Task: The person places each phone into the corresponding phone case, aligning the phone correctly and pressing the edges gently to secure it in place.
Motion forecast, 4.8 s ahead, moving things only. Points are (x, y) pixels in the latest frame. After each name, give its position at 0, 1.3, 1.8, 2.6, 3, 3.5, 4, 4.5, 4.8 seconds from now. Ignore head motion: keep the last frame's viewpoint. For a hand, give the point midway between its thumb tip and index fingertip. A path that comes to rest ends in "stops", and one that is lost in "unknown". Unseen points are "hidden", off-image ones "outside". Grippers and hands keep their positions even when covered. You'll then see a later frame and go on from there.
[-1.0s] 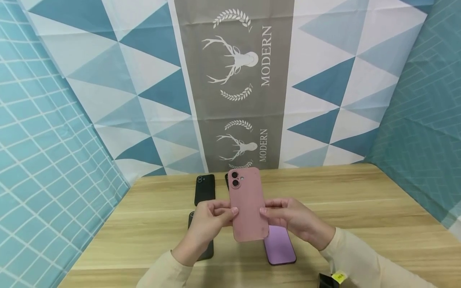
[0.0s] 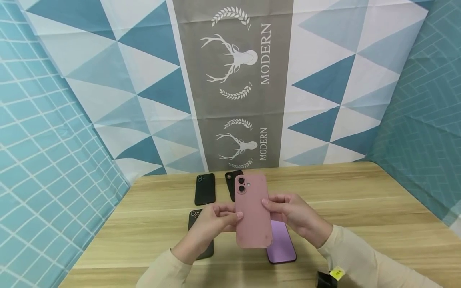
phone in pink case: (253, 210) (253, 222) (250, 224) (257, 227) (256, 229) (259, 231) (256, 231) (255, 222) (256, 221)
left hand: (238, 214) (236, 212) (235, 210) (239, 205) (240, 207) (241, 206) (238, 200) (234, 191) (236, 196)
right hand: (256, 205) (255, 208) (254, 202) (262, 201) (260, 195) (259, 196) (257, 197) (254, 207) (256, 205)

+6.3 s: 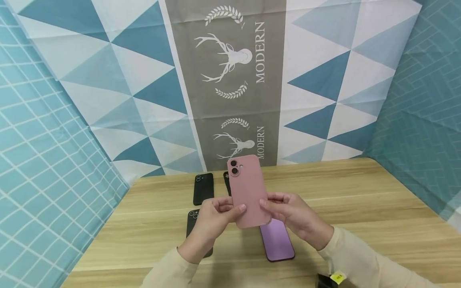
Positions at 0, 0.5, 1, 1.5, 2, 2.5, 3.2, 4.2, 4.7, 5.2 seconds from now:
phone in pink case: (249, 192) (241, 188) (240, 199) (237, 223) (238, 235) (238, 238) (237, 241) stops
purple phone: (276, 237) (276, 237) (276, 237) (276, 237) (276, 237) (276, 237) (279, 235) (273, 235) (278, 232) (280, 226)
black phone case: (227, 182) (227, 182) (227, 182) (227, 182) (227, 182) (227, 182) (227, 182) (235, 185) (239, 183) (238, 182)
left hand: (241, 206) (234, 201) (233, 211) (230, 236) (229, 250) (229, 254) (222, 259) (233, 183) (239, 188) (238, 191)
right hand: (255, 203) (251, 212) (255, 214) (269, 208) (271, 205) (273, 215) (274, 237) (273, 238) (277, 232) (283, 227)

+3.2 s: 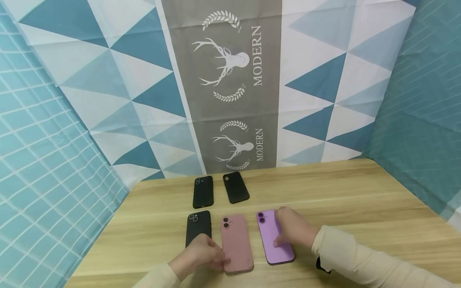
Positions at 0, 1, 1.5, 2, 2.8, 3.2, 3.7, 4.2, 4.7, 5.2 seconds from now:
purple phone: (275, 237) (272, 237) (275, 235) (277, 230) (277, 232) (280, 230) (282, 227) (277, 211) (266, 202) (263, 203)
black phone case: (236, 187) (233, 187) (237, 185) (235, 184) (234, 186) (232, 187) (229, 195) (227, 193) (237, 194) (249, 197)
left hand: (222, 262) (232, 185) (239, 190) (238, 193) (232, 190) (227, 188) (220, 189) (221, 190) (231, 192) (243, 195)
right hand: (274, 239) (273, 240) (277, 234) (282, 229) (282, 243) (284, 234) (286, 219) (283, 209) (274, 201) (263, 197)

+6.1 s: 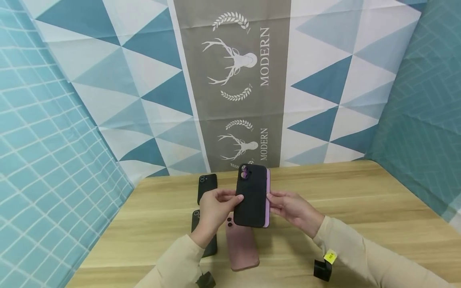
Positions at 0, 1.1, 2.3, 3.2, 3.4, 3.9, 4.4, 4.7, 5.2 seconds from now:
black phone case: (251, 196) (243, 204) (243, 187) (249, 180) (249, 181) (254, 185) (250, 191) (252, 197) (254, 204)
left hand: (236, 197) (229, 207) (230, 191) (242, 205) (242, 208) (244, 211) (238, 205) (240, 211) (239, 204)
right hand: (261, 196) (250, 200) (253, 205) (257, 199) (257, 200) (257, 198) (253, 204) (256, 198) (256, 201)

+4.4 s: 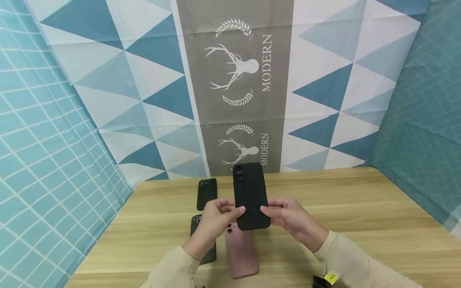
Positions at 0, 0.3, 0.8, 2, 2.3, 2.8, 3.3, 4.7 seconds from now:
black phone case: (251, 196) (253, 202) (254, 208) (257, 218) (262, 224) (262, 228) (261, 229) (263, 237)
left hand: (239, 209) (241, 216) (240, 208) (245, 206) (249, 209) (249, 215) (244, 208) (244, 205)
right hand: (254, 209) (257, 202) (257, 206) (259, 204) (263, 196) (267, 201) (266, 203) (265, 204)

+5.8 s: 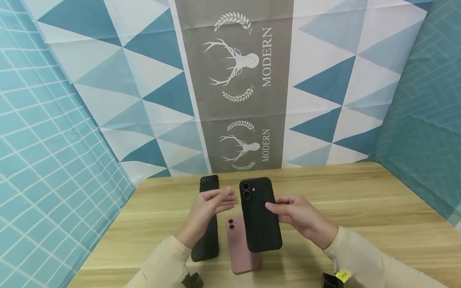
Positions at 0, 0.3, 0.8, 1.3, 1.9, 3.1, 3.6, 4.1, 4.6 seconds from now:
black phone case: (260, 214) (263, 207) (262, 197) (253, 184) (245, 187) hidden (238, 191) stops
left hand: (227, 193) (205, 209) (205, 233) (207, 238) stops
right hand: (259, 207) (262, 200) (262, 189) (254, 177) (246, 182) unknown

